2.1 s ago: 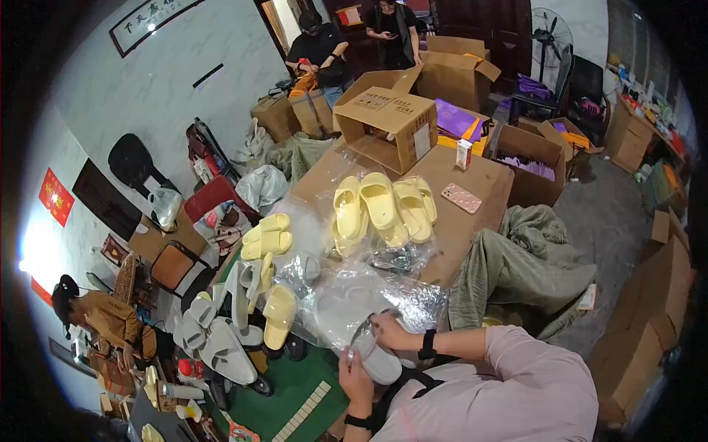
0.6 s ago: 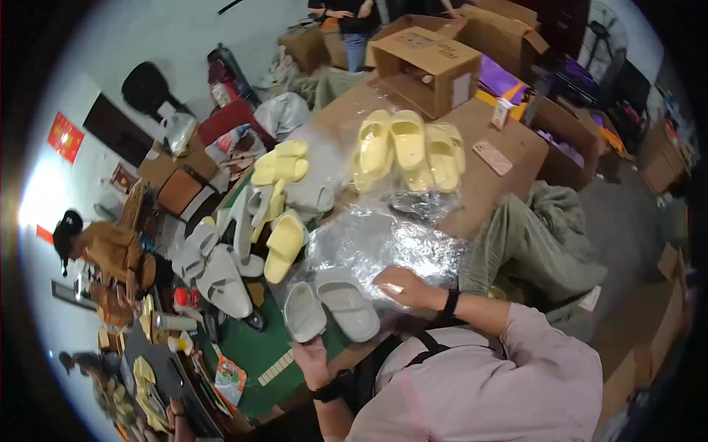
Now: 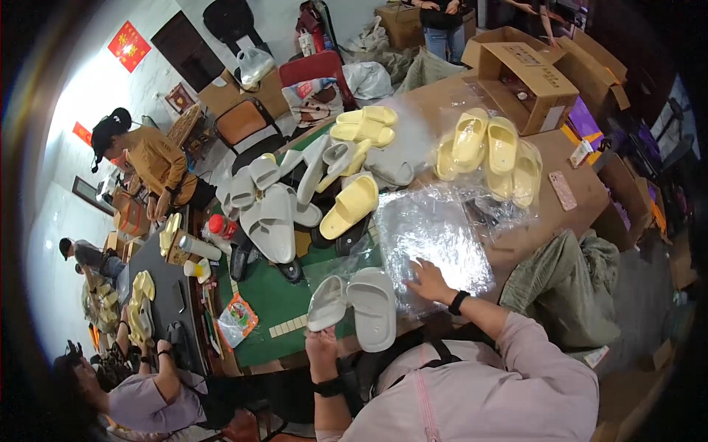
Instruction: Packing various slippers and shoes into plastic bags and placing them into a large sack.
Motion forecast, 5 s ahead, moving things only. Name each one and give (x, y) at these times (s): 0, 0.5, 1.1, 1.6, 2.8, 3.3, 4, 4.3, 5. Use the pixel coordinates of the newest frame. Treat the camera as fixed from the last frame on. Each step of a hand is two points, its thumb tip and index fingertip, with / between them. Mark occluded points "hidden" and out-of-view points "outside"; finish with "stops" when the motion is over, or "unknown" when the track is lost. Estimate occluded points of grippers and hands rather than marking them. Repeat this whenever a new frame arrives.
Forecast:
pair of gray slippers: (354, 306) (341, 311) (308, 293) (407, 150) (480, 134) stops
clear plastic bag: (346, 282) (337, 289) (302, 296) (406, 152) (478, 145) stops
pair of gray slippers: (269, 223) (269, 223) (269, 223) (269, 223) (269, 223) (272, 220) (296, 249) (418, 252) (447, 254)
left hand: (314, 322)/(318, 313) (303, 321)/(309, 312) (226, 309)/(243, 317) (338, 209)/(340, 191) (271, 302)/(266, 302) (284, 246)/(266, 249) (320, 301)/(319, 287) (403, 319)/(407, 301) (452, 316)/(452, 309)
right hand: (408, 286)/(413, 263) (366, 324)/(376, 297) (359, 266)/(355, 268) (481, 134)/(481, 124) (439, 262)/(435, 245) (419, 304)/(418, 285) (422, 301)/(430, 282) (446, 276)/(435, 271) (474, 254)/(478, 236)

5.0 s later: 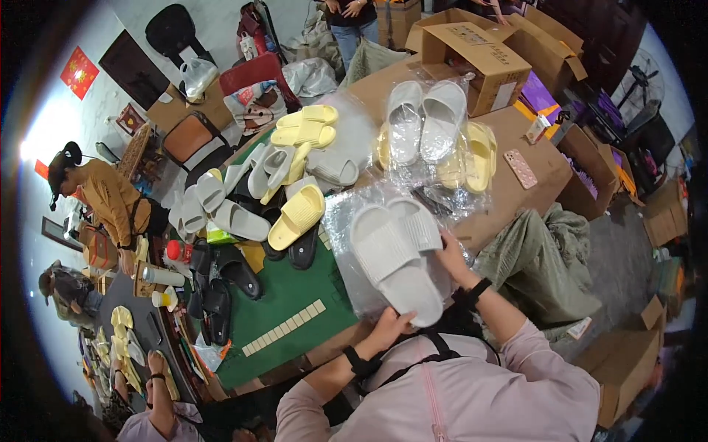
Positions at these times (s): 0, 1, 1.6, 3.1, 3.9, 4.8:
pair of gray slippers: (400, 254) (399, 250) (421, 277) (433, 333) (531, 338) (530, 371)
clear plastic bag: hidden (385, 243) (374, 243) (390, 254) (524, 324) (516, 366)
green woven sack: (537, 265) (537, 265) (537, 265) (537, 265) (537, 265) (525, 278)
left hand: (416, 315)/(416, 307) (393, 315)/(393, 304) (390, 324)/(381, 301) (380, 306)/(384, 299) (477, 405)/(486, 403) (463, 344)/(460, 343)
right hand: (431, 247)/(433, 228) (386, 270)/(384, 260) (429, 278)/(425, 274) (433, 339)/(435, 330) (498, 338)/(508, 331) (519, 351)/(516, 349)

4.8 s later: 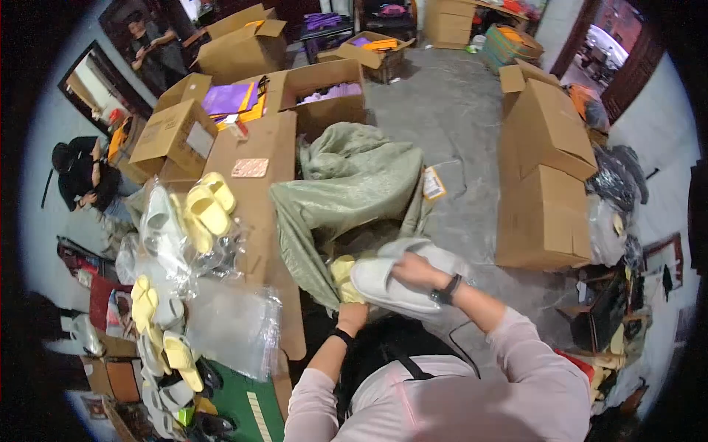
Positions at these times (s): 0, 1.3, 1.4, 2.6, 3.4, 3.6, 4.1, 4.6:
pair of gray slippers: (163, 230) (174, 240) (173, 244) (323, 287) hidden hidden hidden hidden
clear plastic bag: (166, 240) (173, 243) (172, 247) (325, 289) hidden hidden hidden hidden
bagged pair of yellow slippers: (206, 215) (210, 209) (208, 211) (350, 243) (338, 269) hidden hidden hidden
bagged pair of black slippers: (219, 259) (219, 259) (219, 259) (219, 259) (219, 259) (219, 259) (223, 235) (186, 244)
green woven sack: (348, 215) (331, 208) (331, 209) (338, 214) (330, 217) (336, 208) (275, 208) (275, 208)
left hand: (362, 310)/(362, 311) (340, 320)/(341, 317) (339, 321)/(341, 318) (358, 325)/(361, 323) (346, 326)/(345, 313) (347, 329)/(346, 317) (193, 255)/(185, 247) (179, 261)/(179, 267)
right hand: (393, 269)/(395, 268) (205, 240)/(215, 233) (204, 240)/(214, 234) (359, 287)/(364, 280) (226, 255)/(231, 246) (203, 240)/(213, 208) (238, 248)/(237, 243) (209, 215)/(212, 218)

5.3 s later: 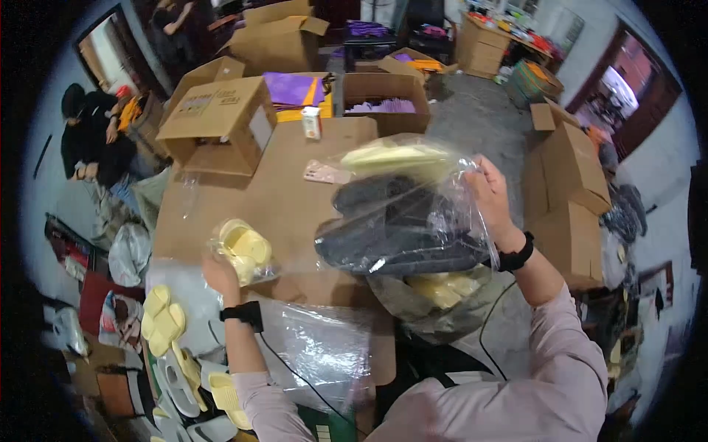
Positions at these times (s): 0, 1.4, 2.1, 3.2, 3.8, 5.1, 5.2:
bagged pair of yellow slippers: (398, 158) (532, 219) (504, 244) (479, 265) (447, 277) (469, 277) (469, 277)
bagged pair of yellow slippers: (243, 250) (432, 315) (429, 266) hidden hidden hidden hidden
bagged pair of black slippers: (398, 227) (526, 277) (500, 290) (456, 297) (407, 298) (450, 302) (450, 302)
green woven sack: (431, 298) (431, 298) (431, 298) (471, 233) (475, 235) (453, 251) (452, 255)
left hand: (216, 254)/(212, 247) (408, 289)/(413, 284) (409, 292)/(416, 287) (439, 335)/(440, 324) (444, 347)/(453, 336) (433, 334)/(424, 317) (423, 339)/(409, 324)
right hand: (469, 173)/(467, 179) (567, 231)/(566, 236) (534, 251)/(528, 255) (439, 276)/(439, 274) (406, 338)/(402, 336) (504, 283)/(503, 275) (501, 296)/(498, 288)

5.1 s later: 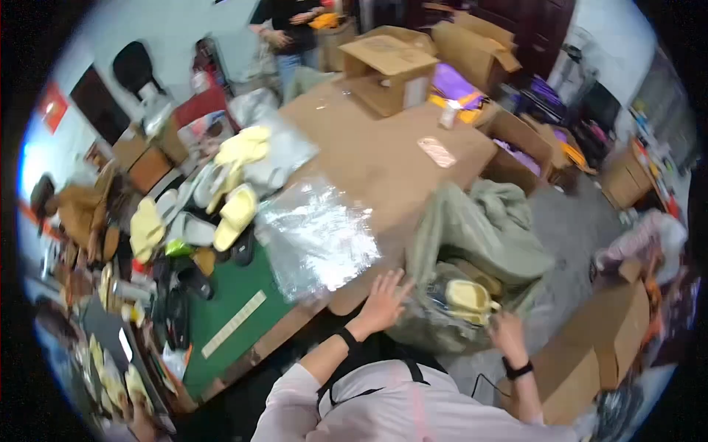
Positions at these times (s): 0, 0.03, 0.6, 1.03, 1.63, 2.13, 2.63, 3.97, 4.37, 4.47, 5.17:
green woven sack: (473, 265) (470, 264) (463, 233) stops
clear plastic bag: hidden hidden (317, 235) (317, 235) (312, 236) (326, 228) (332, 213) (293, 260) stops
left hand: (403, 305)/(410, 282) (394, 302)/(396, 278) (300, 314)/(290, 298) (291, 280)/(282, 275) (308, 261)/(300, 269) (315, 262)/(302, 266) (319, 259)/(312, 259) (290, 296)/(289, 288) (132, 331)/(123, 331) (112, 342)/(107, 350) (104, 374)/(100, 382)
right hand: (489, 326)/(493, 320) (476, 330)/(480, 323) (305, 260)/(318, 225) (319, 265)/(316, 260) (312, 266)/(315, 258) (322, 214)/(318, 205) (329, 209)/(329, 205) (321, 275)/(322, 257) (306, 277)/(304, 258) stops

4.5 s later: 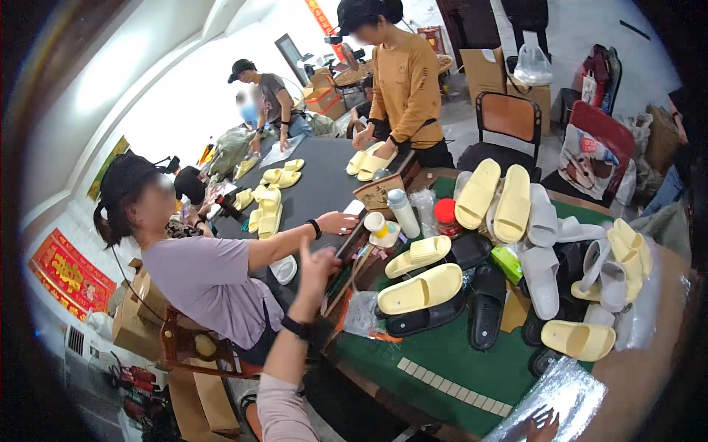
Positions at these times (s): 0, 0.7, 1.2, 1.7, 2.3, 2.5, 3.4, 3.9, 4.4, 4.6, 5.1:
pair of yellow slippers: (419, 278) (419, 278) (419, 278) (420, 279) (545, 401) (547, 415) (566, 429) (570, 421) hidden outside outside
clear plastic bag: (553, 406) (553, 406) (553, 406) (553, 406) (553, 406) (553, 406) (553, 406) (553, 406) (554, 412) (569, 411) (585, 436)
left hand: (330, 254)/(310, 240) (270, 245)/(253, 236) (407, 345)/(401, 337) (398, 304)/(397, 298) (484, 430)/(494, 408) (484, 427)/(498, 414) (527, 426)/(531, 412) outside outside/(540, 431) (534, 435)/(544, 429) outside
right hand: (534, 421)/(551, 412) (533, 427)/(556, 409) (527, 419)/(541, 405) (522, 420)/(538, 406) (507, 434)/(532, 408) (515, 441)/(540, 413) (574, 437)/(587, 429) (556, 420)/(560, 416) outside outside outside

